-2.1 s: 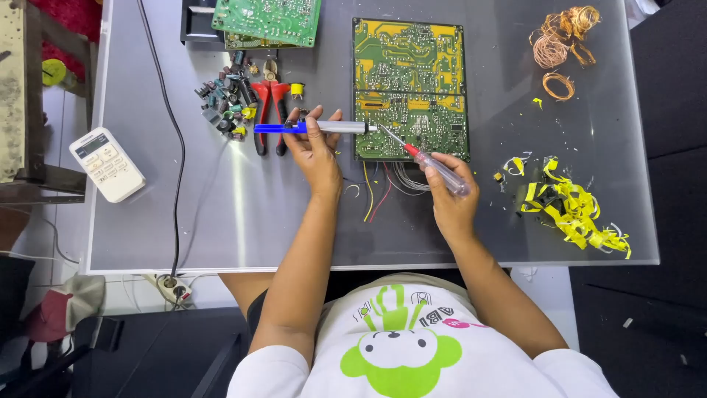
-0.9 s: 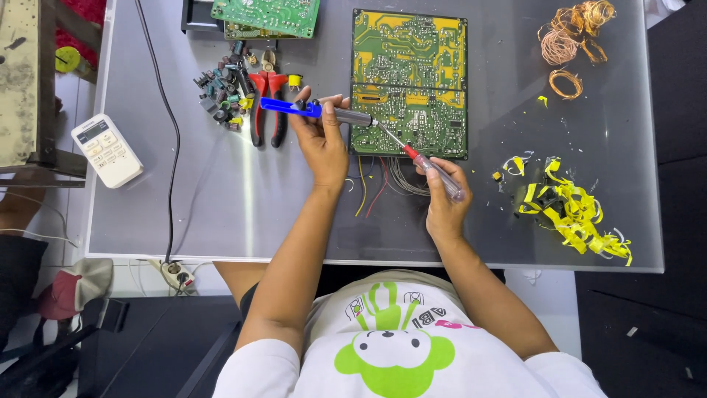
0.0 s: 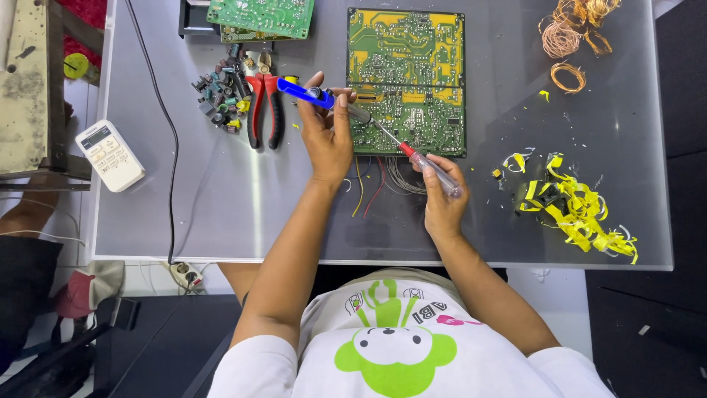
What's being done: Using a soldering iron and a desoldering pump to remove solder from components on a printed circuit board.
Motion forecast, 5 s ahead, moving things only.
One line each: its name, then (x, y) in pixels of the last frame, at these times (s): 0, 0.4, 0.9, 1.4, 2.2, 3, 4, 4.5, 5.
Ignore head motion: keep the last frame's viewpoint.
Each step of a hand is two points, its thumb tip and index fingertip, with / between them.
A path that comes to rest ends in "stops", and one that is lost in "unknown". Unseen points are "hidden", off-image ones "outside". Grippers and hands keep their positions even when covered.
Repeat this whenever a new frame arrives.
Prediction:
blue and silver desoldering pump: (326, 101) (348, 85) (348, 83) (323, 99) (323, 86) (349, 88) (325, 89) (349, 79) (380, 80)
screwdriver with clear and red handle: (419, 159) (421, 159) (421, 159) (417, 160) (414, 161) (422, 159) (430, 159) (429, 162) (437, 159)
left hand: (341, 98)/(320, 76) (359, 85)/(357, 66) (358, 78)/(360, 63) (300, 82)/(338, 112) (325, 78)/(327, 61) (363, 84)/(358, 59) (318, 75)/(329, 72) (357, 74)/(360, 61) (392, 80)/(388, 58)
right hand: (425, 165)/(428, 156) (429, 169)/(430, 158) (430, 169)/(431, 158) (426, 171)/(428, 158) (422, 172)/(425, 161) (432, 171)/(433, 159) (441, 167)/(440, 158) (441, 171)/(440, 163) (449, 166)/(448, 159)

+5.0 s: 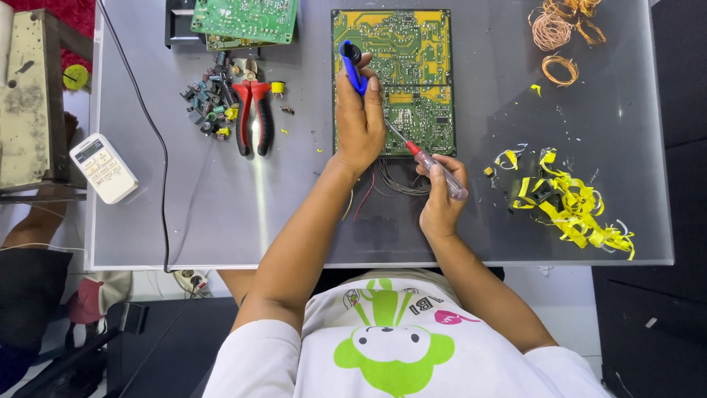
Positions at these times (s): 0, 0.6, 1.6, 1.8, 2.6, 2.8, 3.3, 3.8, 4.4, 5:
blue and silver desoldering pump: (360, 84) (311, 104) (326, 89) (336, 87) (310, 102) (293, 96) (296, 94) (323, 88) (355, 90) (294, 106)
screwdriver with clear and red handle: (425, 159) (411, 160) (419, 162) (420, 161) (418, 163) (418, 162) (417, 161) (424, 162) stops
left hand: (372, 84)/(368, 61) (283, 82)/(326, 105) (328, 83)/(330, 65) (348, 84)/(343, 64) (275, 81)/(321, 102) (271, 74)/(301, 75) (285, 83)/(294, 67) (327, 81)/(329, 63) (368, 90)/(369, 80) (277, 87)/(299, 85)
right hand: (437, 167)/(436, 159) (422, 172)/(424, 160) (433, 170)/(431, 163) (435, 170)/(432, 162) (433, 170)/(430, 163) (434, 170)/(431, 161) (430, 169)/(428, 161) (439, 169)/(435, 161) stops

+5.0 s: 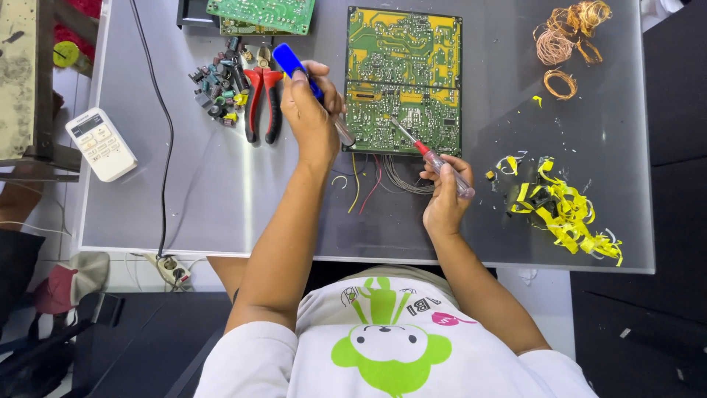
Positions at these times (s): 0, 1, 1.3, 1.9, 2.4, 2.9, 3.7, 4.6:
blue and silver desoldering pump: (315, 94) (363, 76) (387, 75) (325, 95) (305, 97) (343, 83) (413, 84) (292, 99)
left hand: (300, 73)/(322, 73) (372, 70)/(371, 51) (403, 73)/(396, 43) (296, 74)/(341, 101) (300, 81)/(302, 60) (347, 75)/(343, 53) (428, 90)/(402, 41) (264, 73)/(311, 96)

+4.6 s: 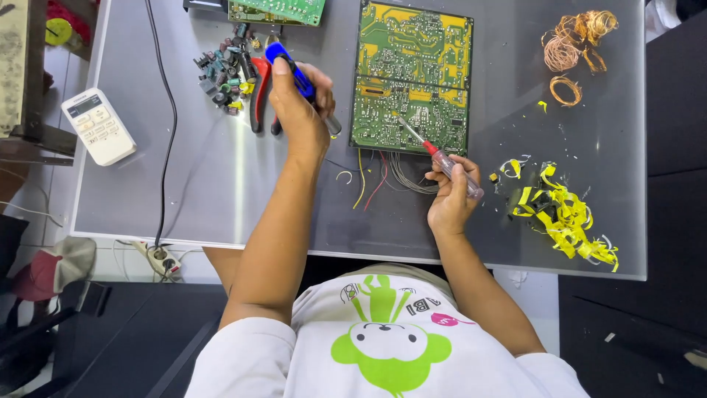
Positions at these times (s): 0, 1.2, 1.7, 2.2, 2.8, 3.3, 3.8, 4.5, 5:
blue and silver desoldering pump: (306, 90) (373, 70) (397, 72) (330, 76) (313, 84) (320, 100) (323, 114) (360, 108) (334, 113)
left hand: (280, 61)/(324, 88) (383, 64)/(381, 42) (412, 72)/(412, 56) (309, 48)/(346, 72) (315, 74)/(301, 52) (335, 98)/(323, 73) (332, 108)/(318, 86) (374, 103)/(365, 79) (310, 107)/(348, 102)
right hand: (459, 167)/(453, 159) (459, 168)/(455, 160) (459, 167)/(454, 158) (457, 169)/(452, 161) (444, 166)/(448, 155) (465, 163)/(459, 154) (463, 160)/(458, 153) (470, 161)/(466, 154) (460, 161)/(459, 152)

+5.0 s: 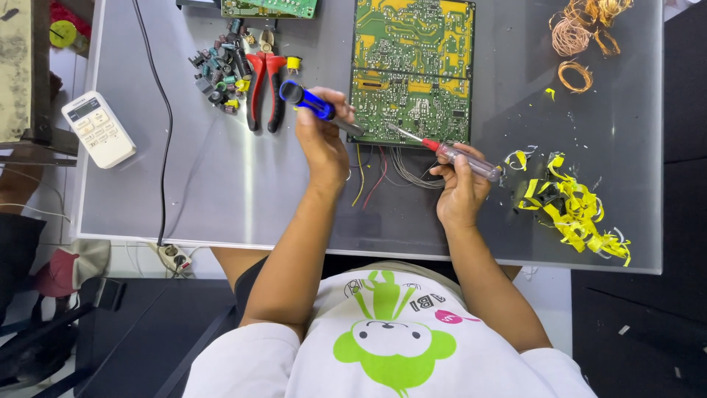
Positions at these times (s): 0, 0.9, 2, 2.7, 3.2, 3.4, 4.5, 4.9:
blue and silver desoldering pump: (325, 111) (307, 106) (390, 94) (329, 102) (302, 93) (304, 89) (343, 95) (343, 93)
screwdriver with clear and red handle: (445, 150) (441, 153) (450, 151) (445, 152) (445, 152) (444, 151) (489, 122) (491, 104)
left hand: (300, 106)/(339, 99) (297, 96)/(299, 76) (403, 98)/(397, 64) (324, 97)/(346, 81) (281, 76)/(303, 61) (291, 73)/(297, 55) (362, 100)/(357, 72) (362, 98)/(358, 70)
right hand: (460, 155)/(459, 146) (455, 158)/(452, 151) (466, 157)/(461, 148) (463, 153)/(458, 145) (463, 153)/(458, 145) (462, 152)/(457, 145) (508, 123)/(505, 116) (508, 108)/(506, 100)

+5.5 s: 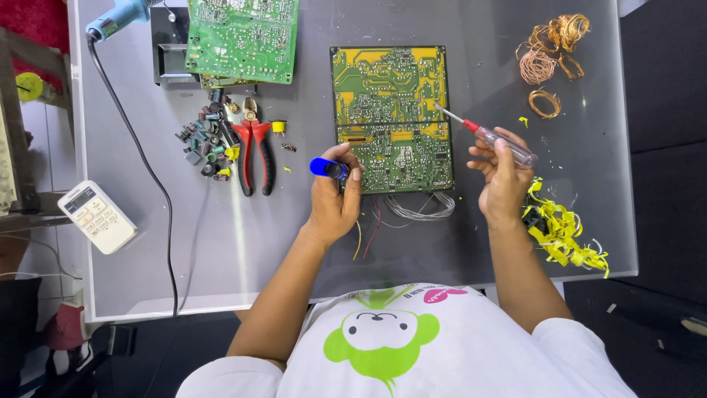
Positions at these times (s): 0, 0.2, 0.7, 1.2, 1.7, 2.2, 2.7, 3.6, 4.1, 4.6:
blue and silver desoldering pump: (335, 170) (334, 169) (334, 172) (340, 175) (343, 179) (349, 185) (344, 185) (320, 138) (343, 91) (355, 87)
screwdriver with clear and red handle: (484, 134) (473, 135) (480, 137) (479, 129) (464, 131) (437, 132) (427, 133) (428, 135) (432, 145) (433, 144)
left hand: (354, 171)/(347, 147) (354, 171)/(347, 147) (355, 172)/(347, 150) (358, 174)/(353, 152) (360, 176)/(355, 155) (363, 179)/(359, 158) (361, 180)/(357, 158) (338, 137)/(330, 113) (357, 90)/(347, 67) (365, 88)/(365, 71)
right hand: (501, 140)/(499, 129) (489, 139)/(486, 130) (502, 137)/(493, 131) (500, 131)/(491, 125) (483, 129)/(475, 124) (453, 132)/(448, 124) (443, 133)/(438, 125) (443, 136)/(437, 128) (449, 148)/(442, 141) (449, 147)/(443, 139)

